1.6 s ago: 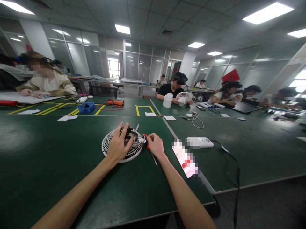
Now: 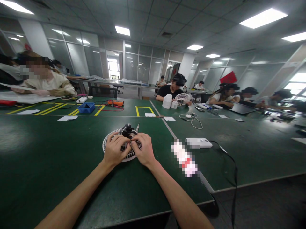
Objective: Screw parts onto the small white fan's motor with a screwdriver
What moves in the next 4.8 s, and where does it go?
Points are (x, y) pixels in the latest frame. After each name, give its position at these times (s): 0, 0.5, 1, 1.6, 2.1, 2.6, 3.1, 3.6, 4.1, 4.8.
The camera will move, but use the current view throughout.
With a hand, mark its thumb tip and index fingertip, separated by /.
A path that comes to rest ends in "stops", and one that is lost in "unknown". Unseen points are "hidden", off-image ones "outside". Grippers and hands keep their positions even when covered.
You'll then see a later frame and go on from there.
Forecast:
red and black screwdriver: (150, 145) (150, 145) (149, 148) (150, 138) stops
left hand: (128, 143)/(130, 142) (127, 146)/(128, 145) (128, 143)/(127, 145) (126, 141)/(128, 140) (127, 141)/(127, 137) (127, 141)/(128, 132) stops
right hand: (133, 142)/(131, 141) (156, 137)/(152, 131) (145, 143)/(148, 136) (156, 133)/(158, 131) (157, 133)/(161, 133) (157, 132)/(163, 130) (158, 132)/(164, 128) (158, 132)/(164, 129) (158, 132)/(164, 128) (156, 131)/(162, 131)

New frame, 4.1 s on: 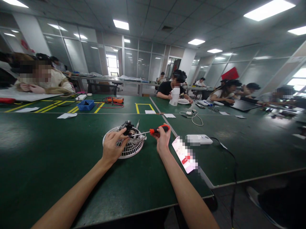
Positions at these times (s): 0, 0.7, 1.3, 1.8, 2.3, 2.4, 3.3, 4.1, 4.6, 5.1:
left hand: (127, 138)/(126, 128) (127, 138)/(128, 129) (129, 137)/(121, 123) (126, 136)/(120, 124) (130, 137)/(130, 125) (131, 138)/(134, 126) (128, 133)/(116, 121) (129, 133)/(118, 123) stops
right hand: (158, 128)/(164, 125) (156, 128)/(162, 128) (163, 128)/(168, 131) (161, 127)/(168, 131) (162, 128)/(167, 131) (162, 130)/(167, 131) (161, 127)/(163, 131) stops

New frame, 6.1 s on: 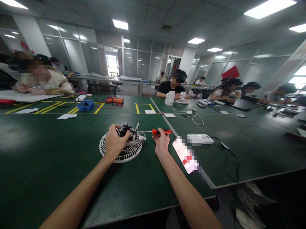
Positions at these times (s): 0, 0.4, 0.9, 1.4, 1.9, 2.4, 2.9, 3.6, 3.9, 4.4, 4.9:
right hand: (158, 127)/(162, 130) (158, 124)/(160, 132) (155, 125)/(159, 131) (154, 126)/(157, 129) (152, 127)/(155, 130) (154, 126)/(155, 130) (153, 127)/(155, 128) (153, 126)/(154, 130) (152, 128)/(156, 130) (152, 127)/(156, 129) (154, 126)/(155, 129)

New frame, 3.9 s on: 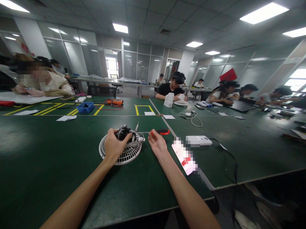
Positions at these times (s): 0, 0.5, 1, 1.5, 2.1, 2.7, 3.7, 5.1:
right hand: (151, 130)/(155, 131) (151, 129)/(155, 131) (153, 128)/(154, 131) (154, 128)/(156, 131) (156, 126)/(156, 130) stops

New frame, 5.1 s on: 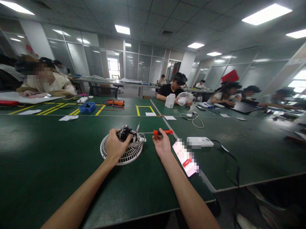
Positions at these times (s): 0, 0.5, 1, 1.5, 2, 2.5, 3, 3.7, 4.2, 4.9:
right hand: (158, 127)/(160, 131) (156, 132)/(159, 132) (156, 130)/(159, 132) (157, 128)/(160, 131) (156, 129)/(160, 132) (156, 129)/(158, 132) (155, 133)/(160, 131) (153, 132)/(158, 133) (155, 129)/(158, 130) (154, 136)/(160, 130)

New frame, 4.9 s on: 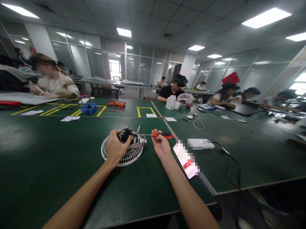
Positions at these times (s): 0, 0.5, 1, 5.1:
small white fan grille with black motor: (122, 148) (123, 148) (121, 148) (29, 163)
red and black screwdriver: (155, 135) (155, 135) (155, 142) (155, 146)
left hand: (130, 136)/(121, 133) (132, 135)/(121, 133) (129, 136)/(119, 134) (74, 135)/(71, 137)
right hand: (155, 137)/(160, 132) (155, 131)/(157, 134) (151, 137)/(153, 136) (147, 143)/(147, 138)

